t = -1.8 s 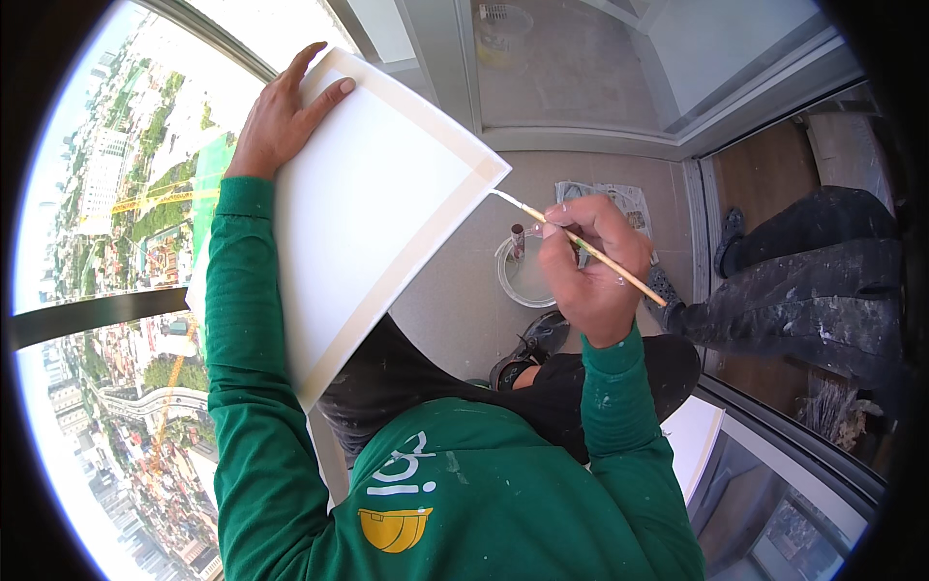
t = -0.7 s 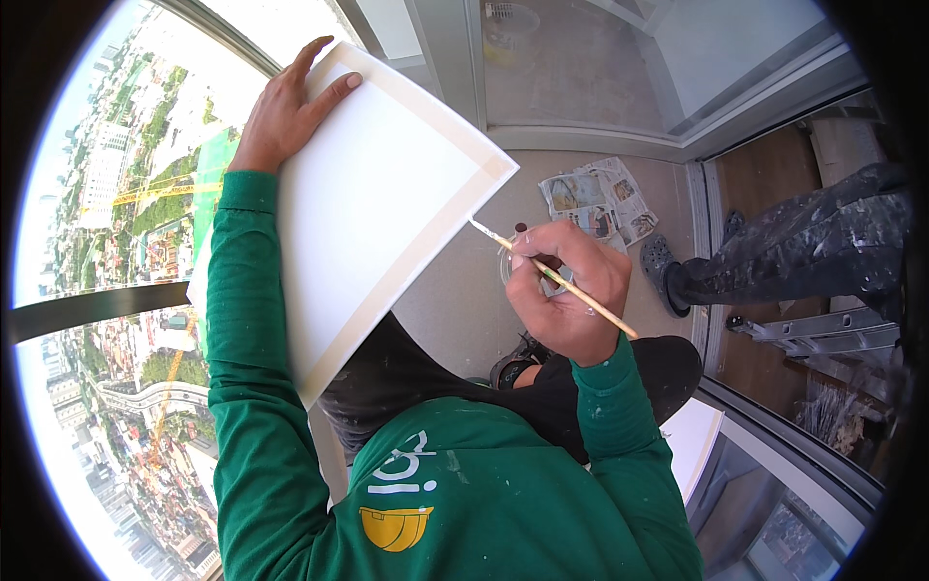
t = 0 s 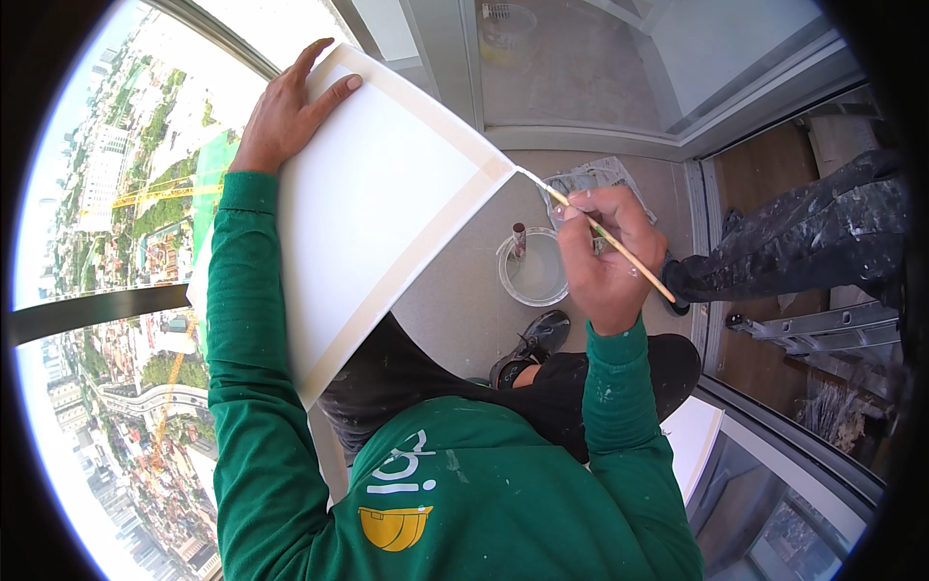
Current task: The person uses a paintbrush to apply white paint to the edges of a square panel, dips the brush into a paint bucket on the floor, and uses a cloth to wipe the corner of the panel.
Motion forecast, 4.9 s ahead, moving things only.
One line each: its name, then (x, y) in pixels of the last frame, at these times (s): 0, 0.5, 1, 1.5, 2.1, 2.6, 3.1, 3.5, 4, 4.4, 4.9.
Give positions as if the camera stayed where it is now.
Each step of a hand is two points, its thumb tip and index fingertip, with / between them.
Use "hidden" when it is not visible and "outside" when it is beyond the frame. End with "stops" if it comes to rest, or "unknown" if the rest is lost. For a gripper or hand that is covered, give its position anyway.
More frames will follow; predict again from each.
thin wooden paintbrush: (598, 229) (599, 229) (576, 251) (543, 277) (548, 263) (555, 263) (553, 267) (551, 270) (546, 285) (623, 236) (543, 251)
right hand: (570, 211)/(580, 207) (570, 212)/(579, 208) (545, 228)/(556, 223) (513, 255)/(523, 251) (518, 247)/(526, 242) (528, 245)/(536, 240) unknown

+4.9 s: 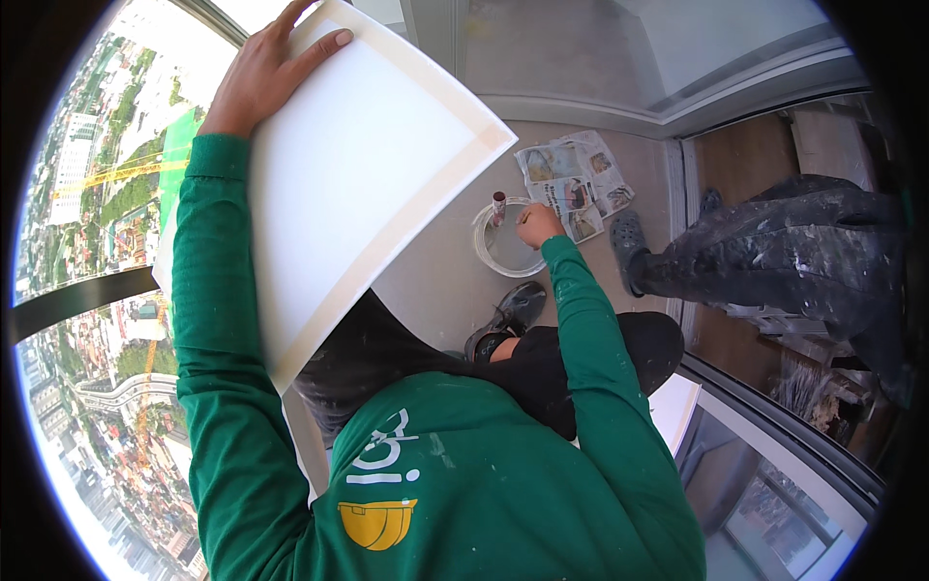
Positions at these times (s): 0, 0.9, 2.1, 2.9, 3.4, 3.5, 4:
white square panel with taped edges: (351, 174) (333, 178) (362, 168) (358, 171) stops
thin wooden paintbrush: (520, 222) (514, 225) (581, 242) (506, 313) (480, 339) (479, 340) (474, 349)
left hand: (338, 30)/outside (312, 34)/(282, 4) (378, 27)/outside (369, 21)/outside (377, 22)/outside stops
right hand: (522, 225)/(519, 221) (515, 230)/(516, 231) (573, 250)/(570, 243) (493, 307)/(495, 299) (469, 328)/(469, 324) (467, 328)/(466, 324) (465, 333)/(465, 331)

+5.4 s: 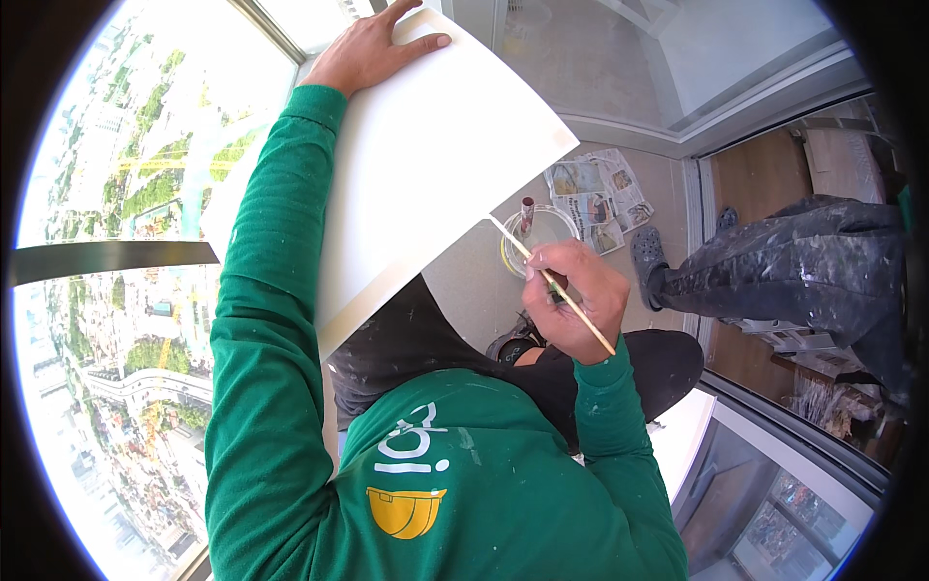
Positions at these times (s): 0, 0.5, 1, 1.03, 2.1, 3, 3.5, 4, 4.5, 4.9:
white square panel with taped edges: hidden (414, 171) hidden hidden hidden hidden hidden (424, 197) (421, 190) (419, 186)
thin wooden paintbrush: (553, 283) (537, 308) (555, 288) (550, 290) (544, 289) (572, 269) (536, 326) (524, 363) (505, 368) (521, 348)
right hand: (538, 275)/(543, 263) (527, 296)/(532, 286) (543, 275)/(549, 266) (539, 278)/(543, 269) (530, 272)/(537, 263) (554, 257)/(565, 244) (526, 311)/(531, 303) (511, 351)/(518, 346) (489, 356)/(493, 349) (505, 338)/(510, 331)

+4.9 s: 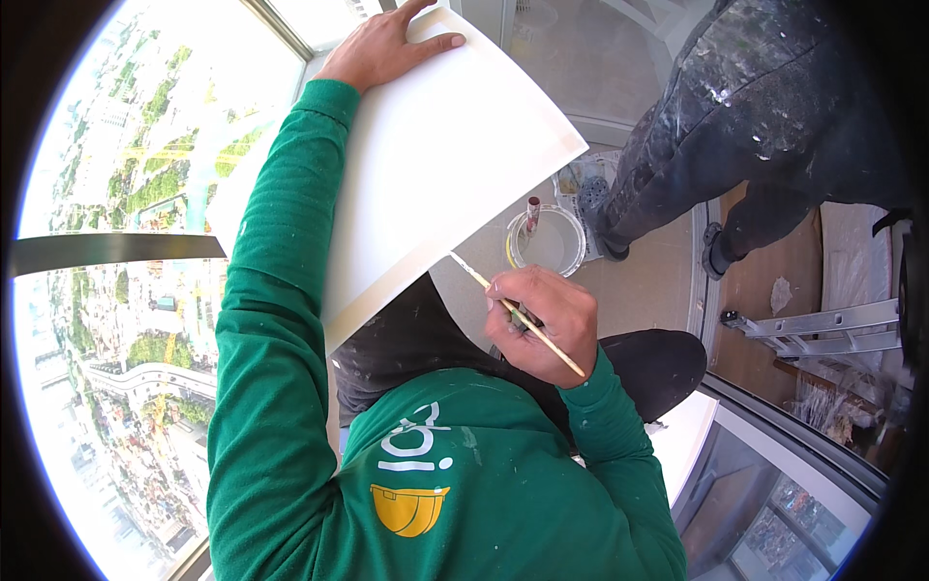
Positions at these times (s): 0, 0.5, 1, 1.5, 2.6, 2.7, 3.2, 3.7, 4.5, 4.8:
white square panel with taped edges: (422, 165) (420, 161) (420, 162) (420, 163) (404, 167) (401, 167) (398, 167) (402, 167) (410, 166) (411, 162)
thin wooden paintbrush: (518, 314) (489, 327) (541, 288) (538, 287) (531, 301) (521, 303) (516, 296) (522, 294) (507, 311) (502, 310)
right hand: (502, 305)/(508, 293) (478, 314)/(478, 303) (526, 278)/(533, 266) (521, 275)/(529, 264) (510, 294)/(523, 285) (504, 298)/(514, 289) (499, 290)/(512, 278) (509, 285)/(522, 276) (498, 301)/(505, 291) (493, 298)/(499, 289)

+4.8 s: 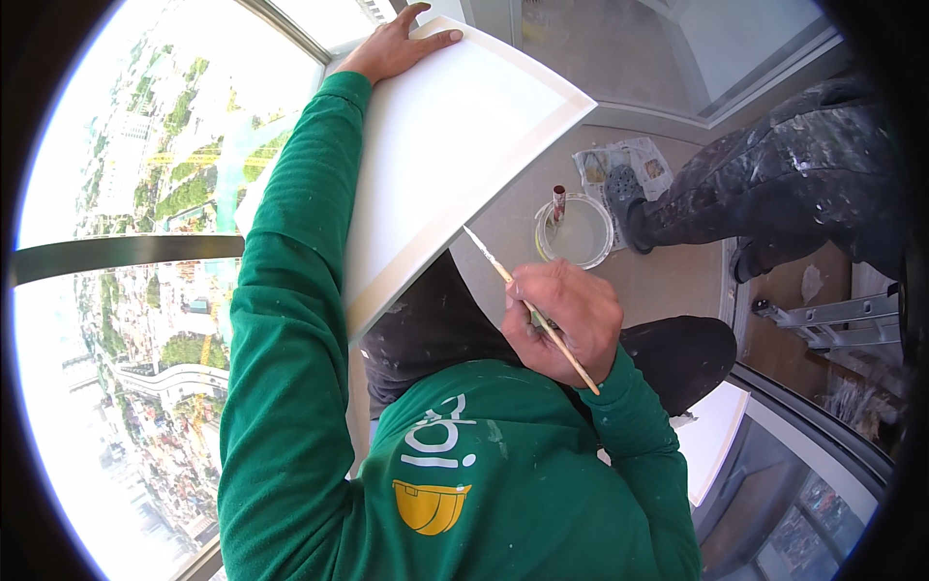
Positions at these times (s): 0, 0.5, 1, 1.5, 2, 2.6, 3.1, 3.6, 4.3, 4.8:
white square panel with taped edges: (437, 160) (437, 160) (434, 155) (436, 156) (435, 156) (435, 156) (419, 160) (418, 154) (434, 166) (396, 159)
thin wooden paintbrush: (531, 308) (502, 329) (518, 302) (530, 290) (511, 314) (621, 214) outside (420, 19) (398, 41) (359, 36)
left hand: (458, 32)/(416, 6) (449, 30)/(408, 5) (438, 25)/(396, 3) (439, 24)/(394, 1) (439, 24)/(395, 2) (441, 31)/(403, 8) (435, 31)/outside (433, 27)/outside (404, 25)/(404, 15) (373, 31)/(374, 33)
right hand: (522, 296)/(528, 287) (493, 312)/(494, 304) (510, 289)/(511, 278) (510, 281)/(516, 270) (495, 301)/(498, 289) (592, 200)/(597, 186) outside (412, 35)/(424, 2) (454, 39)/outside (517, 155)/(559, 110)

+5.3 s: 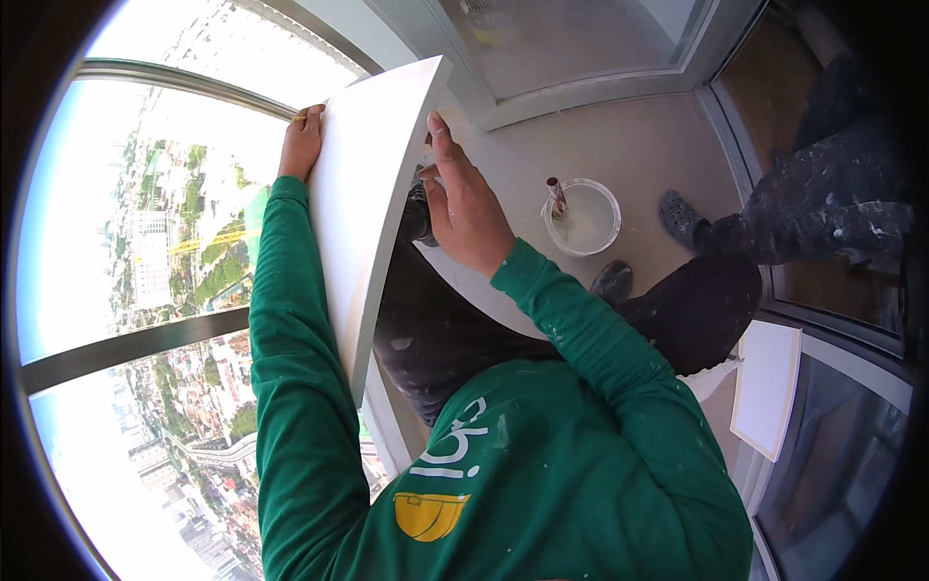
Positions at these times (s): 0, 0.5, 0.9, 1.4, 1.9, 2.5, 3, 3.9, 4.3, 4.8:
white square panel with taped edges: (363, 203) (290, 234) (285, 257) (346, 224) (369, 212) (365, 214) (377, 212) (376, 220) (369, 219) (367, 209)
crumpled white cloth: (707, 382) (665, 312) (651, 292) (633, 271) (565, 202) (416, 183) (410, 213) (399, 257) (388, 279) (412, 223)
left hand: (313, 107)/(320, 109) (280, 132)/(288, 129) (262, 143)/(273, 138) (292, 137)/(296, 140) (308, 118)/(309, 122) (300, 121)/(300, 125) (297, 121)/(295, 123) (290, 126)/(286, 130) stops
right hand: (434, 184)/(439, 115) (707, 289)/(709, 268) (631, 307)/(655, 285) (681, 297)/(697, 281) (571, 154)/(569, 127) (432, 157)/(417, 128) (414, 162)/(407, 137) (403, 211)/(395, 190) (390, 232)/(381, 214) (422, 192)/(418, 168)

